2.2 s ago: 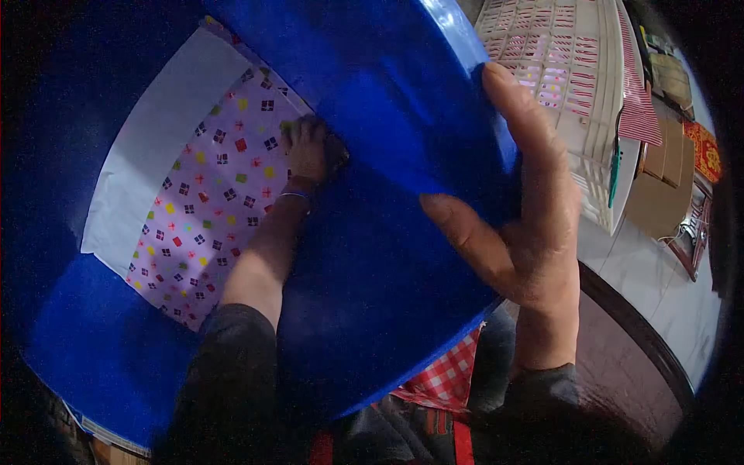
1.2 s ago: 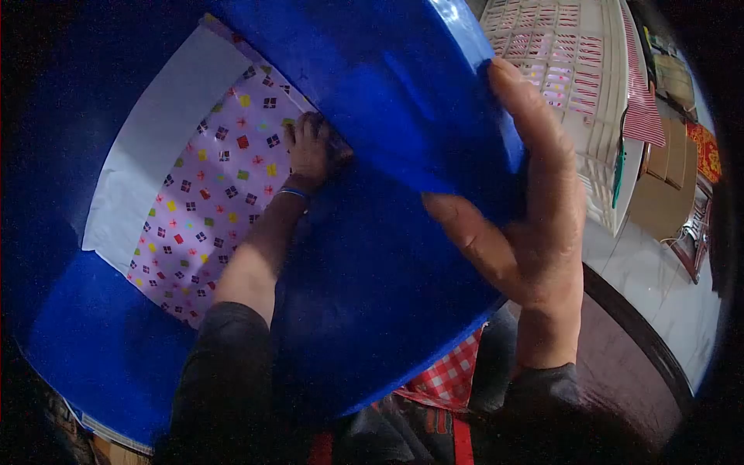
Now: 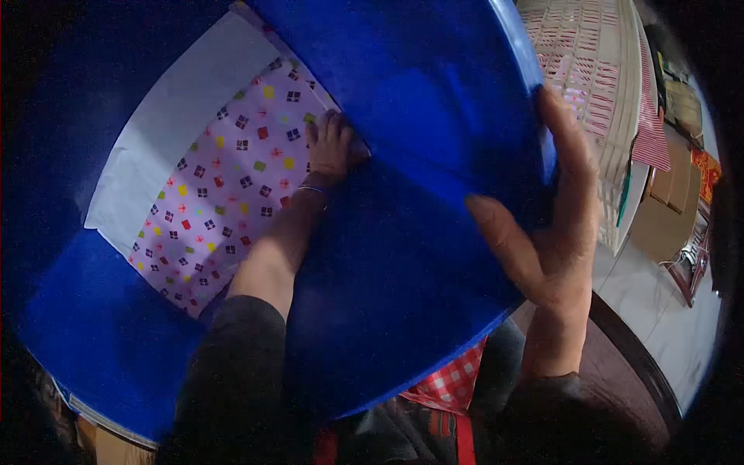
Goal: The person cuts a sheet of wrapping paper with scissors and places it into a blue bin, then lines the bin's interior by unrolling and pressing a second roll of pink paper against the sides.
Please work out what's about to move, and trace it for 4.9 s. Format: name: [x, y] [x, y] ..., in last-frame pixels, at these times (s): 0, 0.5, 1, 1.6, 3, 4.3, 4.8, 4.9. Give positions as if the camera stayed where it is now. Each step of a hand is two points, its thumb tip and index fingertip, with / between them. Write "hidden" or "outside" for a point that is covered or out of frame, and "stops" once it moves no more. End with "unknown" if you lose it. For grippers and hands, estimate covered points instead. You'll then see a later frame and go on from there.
pink wrapping paper roll: hidden hidden outside outside outside outside outside [238, 451]
blue plastic bin: [285, 203] [285, 203] [285, 203] [285, 203] [209, 138] [134, 136] [136, 153] [133, 152]
left hand: [357, 151]/[349, 122] [323, 104]/[309, 77] [299, 64]/[271, 26] [141, 162]/[125, 157] [239, 219]/[226, 199] [235, 409]/[216, 416] outside outside
right hand: [480, 207]/[538, 97] [490, 188]/[552, 97] [497, 187]/[564, 92] [514, 150]/[560, 69] [486, 156]/[524, 63] unknown

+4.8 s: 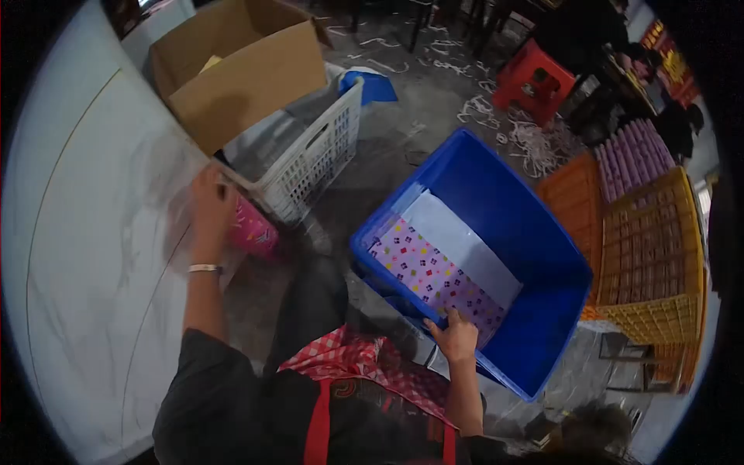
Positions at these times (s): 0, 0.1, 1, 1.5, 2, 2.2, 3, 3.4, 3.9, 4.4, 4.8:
pink wrapping paper roll: [242, 223] [242, 224] [263, 202] [487, 247] [483, 274] [478, 271] [487, 274] [492, 277] [492, 274] [487, 270] [483, 273]
blue plastic bin: [471, 262] [472, 259] [471, 263] [483, 275] stops
left hand: [230, 186]/[219, 166] [206, 191]/[202, 173] [172, 69]/[206, 33] [531, 184]/[548, 194] [520, 261]/[521, 254] [516, 260]/[516, 252] [490, 245]/[501, 244] [483, 243]/[483, 241] [464, 331]/[464, 326] [444, 329]/[443, 324] [427, 304]/[425, 298]
right hand: [429, 321]/[450, 315] [430, 321]/[450, 314] [429, 324]/[446, 315] [449, 346]/[468, 341] [448, 348]/[469, 347] [449, 346]/[472, 347] [491, 293]/[507, 271] [508, 300]/[512, 287] [511, 293]/[516, 276] [517, 278]/[517, 264] [516, 276]/[510, 266]

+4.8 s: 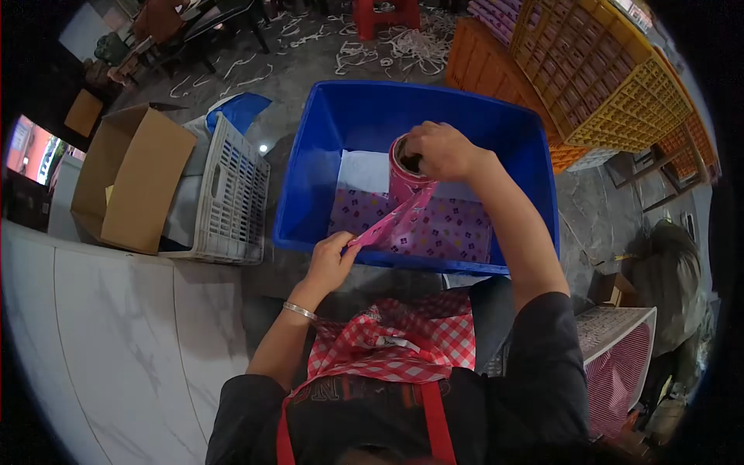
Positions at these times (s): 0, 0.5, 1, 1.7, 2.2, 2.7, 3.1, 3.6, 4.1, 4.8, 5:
pink wrapping paper roll: [409, 184] [412, 180] [444, 186] [441, 185] [445, 183] [461, 171] [480, 166] [490, 169] [511, 167] [474, 206] [467, 205]
left hand: [359, 246]/[354, 242] [338, 217]/[334, 216] [351, 211]/[350, 210] [336, 214]/[333, 211] [338, 208]/[338, 206] [301, 199]/[298, 198] [287, 184]/[283, 184] [293, 167]/[288, 166] [310, 142]/[306, 140] [337, 104]/[332, 101] [338, 106]/[334, 105]
right hand: [422, 163]/[411, 159] [430, 188]/[429, 177] [448, 187]/[458, 180] [467, 193]/[463, 181] [470, 186]/[467, 183] [472, 194]/[474, 174] [485, 187]/[491, 165] [491, 181]/[504, 162] [513, 189]/[526, 174] [486, 212]/[504, 209] [481, 226]/[491, 213]

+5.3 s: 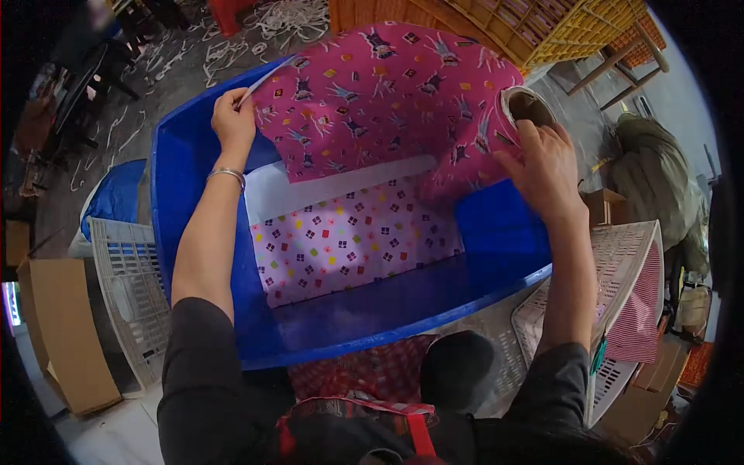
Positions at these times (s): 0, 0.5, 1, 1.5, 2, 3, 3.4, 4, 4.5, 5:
pink wrapping paper roll: [488, 142] [484, 144] [491, 136] [482, 141] [515, 117] [485, 186] [447, 180] [440, 186] [420, 205] [395, 222]
left hand: [248, 93]/[246, 92] [356, 177]/[350, 158] [473, 191]/[442, 133] [470, 196]/[450, 122] [501, 165]/[520, 107] [474, 208]/[467, 209] [475, 238]/[471, 202] [418, 225]/[425, 199] [401, 241]/[399, 241] [357, 301]/[378, 282]
right hand: [502, 156]/[519, 138] [493, 158]/[509, 133] [507, 161]/[520, 140] [483, 162]/[496, 148] [529, 123]/[536, 108] [490, 34]/[488, 37] [488, 31]/[485, 32] [485, 24]/[479, 25] [490, 34]/[489, 36] [498, 32]/[496, 23]

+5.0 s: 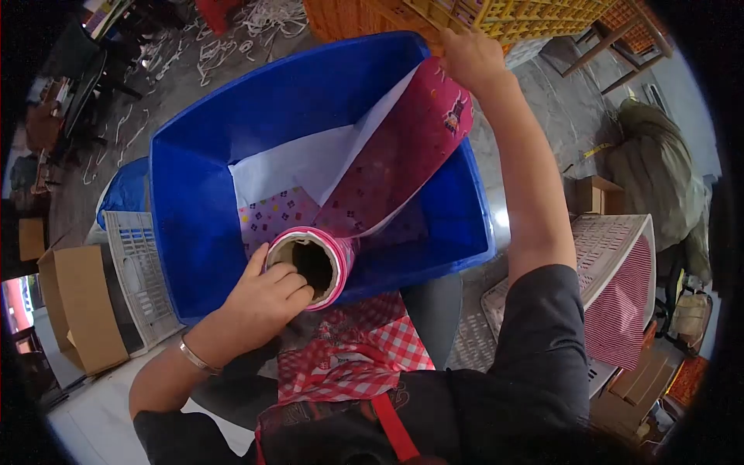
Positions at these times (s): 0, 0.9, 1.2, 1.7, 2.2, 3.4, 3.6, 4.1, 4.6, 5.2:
pink wrapping paper roll: [314, 263] [294, 277] [291, 285] [301, 275] [319, 274] [306, 274] [311, 276] [322, 279] [354, 279] [346, 289]
left hand: [293, 304]/[304, 295] [264, 312]/[268, 308] [255, 311]/[253, 304] [295, 194]/[292, 180] [312, 235]/[322, 220] [239, 51]/[237, 48] [253, 63]/[254, 60] [241, 69]/[240, 66] [283, 143]/[278, 136] [371, 132]/[373, 119]
right hand: [449, 52]/[449, 40] [438, 205]/[445, 205] [444, 233]/[447, 230] [453, 242]/[454, 237] [451, 248]/[452, 241] [465, 255]/[462, 243] [464, 252]/[457, 236] [358, 190]/[349, 179] [391, 133]/[382, 122] [443, 95]/[456, 95]

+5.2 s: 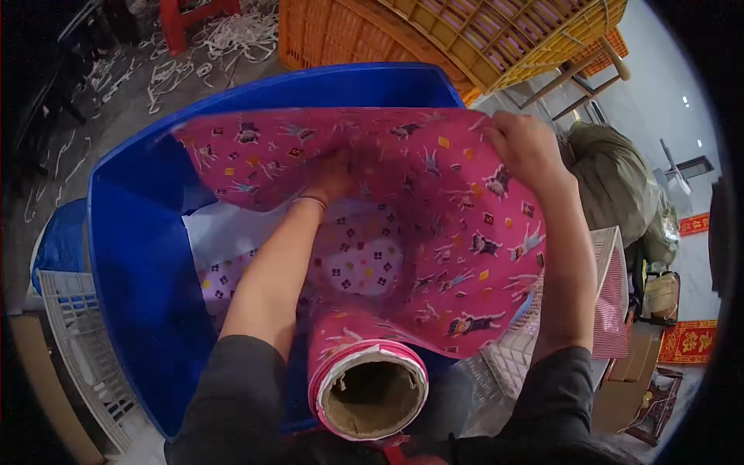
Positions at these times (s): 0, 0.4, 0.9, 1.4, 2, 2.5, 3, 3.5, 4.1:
pink wrapping paper roll: [364, 372] [364, 374] [375, 375] [357, 376] [368, 376] [361, 374] [373, 368] [310, 411] [290, 408]
left hand: [365, 172]/[365, 157] [291, 150]/[287, 142] [289, 155]/[283, 132] [309, 142]/[304, 108] [237, 106]/[209, 91] [273, 112]/[261, 75] [363, 421]/[369, 400] [254, 435]/[257, 429] [221, 419]/[226, 425]
right hand: [489, 130]/[497, 131] [501, 121]/[502, 120] [510, 134]/[525, 110] [493, 325]/[503, 285] [498, 322]/[504, 311] [494, 319]/[500, 312] [493, 314]/[499, 310] [504, 318]/[508, 313] [517, 312]/[524, 308]

